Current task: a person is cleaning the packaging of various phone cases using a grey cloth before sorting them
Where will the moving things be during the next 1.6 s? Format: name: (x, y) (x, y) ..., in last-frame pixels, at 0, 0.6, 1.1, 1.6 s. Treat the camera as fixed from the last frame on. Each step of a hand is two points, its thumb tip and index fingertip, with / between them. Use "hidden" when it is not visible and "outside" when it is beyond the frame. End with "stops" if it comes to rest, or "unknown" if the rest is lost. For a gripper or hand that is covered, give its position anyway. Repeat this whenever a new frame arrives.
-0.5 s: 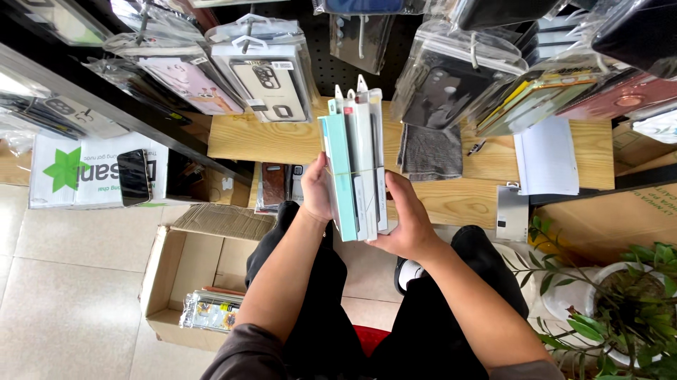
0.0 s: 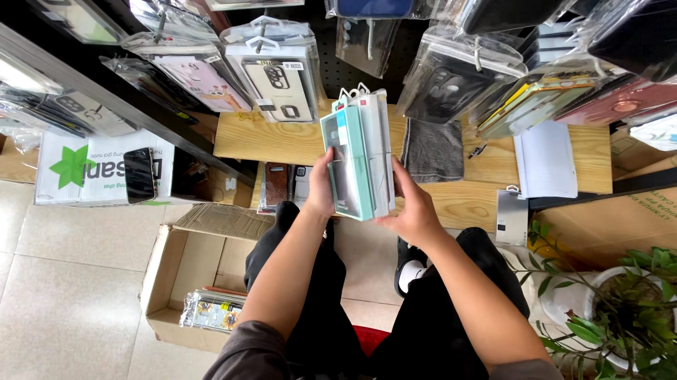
bundle of boxed phone cases: (359, 156) (371, 155) (366, 141) (368, 142)
left hand: (330, 146)/(354, 148) (365, 145)/(343, 138) (370, 154)/(342, 129) (372, 153)/(343, 130)
right hand: (369, 216)/(397, 156) (368, 204)/(383, 173) (365, 186)/(382, 161) (461, 153)/(478, 139)

